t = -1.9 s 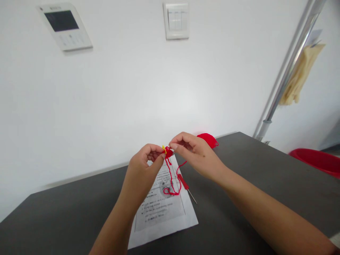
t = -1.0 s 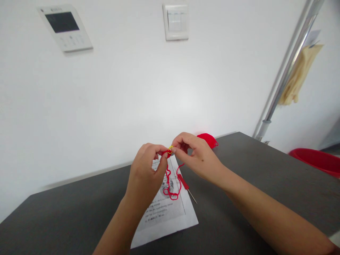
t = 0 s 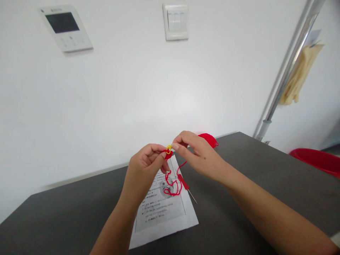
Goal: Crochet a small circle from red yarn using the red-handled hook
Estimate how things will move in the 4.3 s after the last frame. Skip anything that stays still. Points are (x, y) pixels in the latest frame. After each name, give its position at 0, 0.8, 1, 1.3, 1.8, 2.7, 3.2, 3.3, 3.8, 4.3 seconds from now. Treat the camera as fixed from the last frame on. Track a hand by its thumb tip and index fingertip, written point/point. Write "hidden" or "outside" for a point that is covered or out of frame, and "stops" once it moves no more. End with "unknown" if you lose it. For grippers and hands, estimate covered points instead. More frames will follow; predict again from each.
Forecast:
small red crochet circle: (168, 154) (172, 155) (171, 155) (171, 154) (172, 154) (171, 153) (171, 152) (171, 152) (158, 148) (156, 148)
yellow stitch marker: (169, 149) (173, 152) (167, 153) (167, 154) (180, 150) (176, 151) (172, 148) (173, 149) (173, 157) (194, 174)
left hand: (167, 153)/(167, 153) (167, 155)/(173, 157) (166, 155)/(171, 157) (167, 155)/(173, 157) (167, 153)/(174, 155) (166, 154)/(171, 153) (167, 153)/(171, 154) (168, 153)/(172, 155) (153, 148)/(155, 148) (154, 148)/(154, 149)
right hand: (172, 144)/(174, 152) (175, 147)/(179, 156) (174, 147)/(178, 156) (174, 150)/(177, 158) (175, 147)/(177, 155) (173, 147)/(178, 160) (172, 148)/(173, 153) (173, 149)/(174, 153) (176, 156)/(178, 158) (192, 174)/(192, 169)

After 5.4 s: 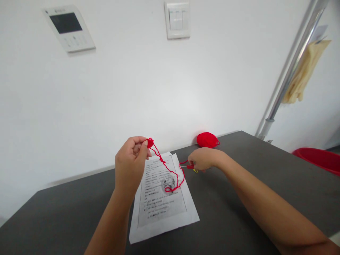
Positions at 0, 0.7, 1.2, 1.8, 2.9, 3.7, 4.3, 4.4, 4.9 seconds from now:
small red crochet circle: (150, 143) (154, 146) (157, 147) (157, 148) (164, 154) stops
red-handled crochet hook: (193, 166) (182, 123) (177, 153) (187, 156) (203, 135) (198, 132) stops
left hand: (147, 142)/(148, 142) (152, 143)/(152, 143) (156, 144)/(155, 145) (156, 145)/(155, 146) (167, 149)/(164, 152) (169, 150)/(167, 155) stops
right hand: (200, 168)/(196, 171) (185, 135)/(185, 130) (173, 144)/(177, 147) (172, 143)/(173, 141) (213, 104)/(199, 132) (223, 105)/(200, 134) (225, 106)/(202, 133) (226, 106)/(203, 133) (230, 107)/(201, 134)

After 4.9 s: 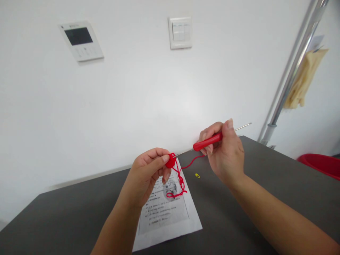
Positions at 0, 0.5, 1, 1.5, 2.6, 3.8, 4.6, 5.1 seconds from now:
small red crochet circle: (170, 161) (170, 159) (168, 163) (160, 159) (162, 158) (165, 155) (161, 152) (166, 155)
red-handled crochet hook: (208, 142) (210, 142) (212, 138) (201, 145) (204, 154) (203, 164) (198, 174) (205, 179)
left hand: (175, 156)/(171, 159) (174, 155)/(170, 158) (172, 159)/(170, 165) (166, 155)/(164, 160) (168, 153)/(165, 160) (163, 152)/(165, 152) (160, 151)/(162, 148) (166, 153)/(167, 152)
right hand: (235, 115)/(206, 140) (234, 119)/(209, 141) (243, 118)/(207, 135) (205, 136)/(200, 153) (201, 141)/(199, 154) (183, 164)/(184, 167) (183, 168)/(172, 165) (187, 167)/(180, 173)

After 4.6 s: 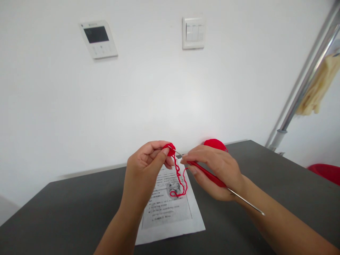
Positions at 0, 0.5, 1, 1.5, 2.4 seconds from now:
small red crochet circle: (170, 149) (175, 153) (174, 151) (184, 153) (191, 165)
red-handled crochet hook: (207, 174) (215, 179) (208, 155) (211, 148) (213, 153)
left hand: (169, 149)/(171, 146) (174, 151)/(176, 151) (173, 149)/(169, 146) (164, 141)/(164, 142) (169, 161)/(167, 152)
right hand: (192, 167)/(182, 163) (195, 166)/(189, 171) (186, 152)/(185, 155) (193, 145)/(188, 149) (198, 154)/(193, 159)

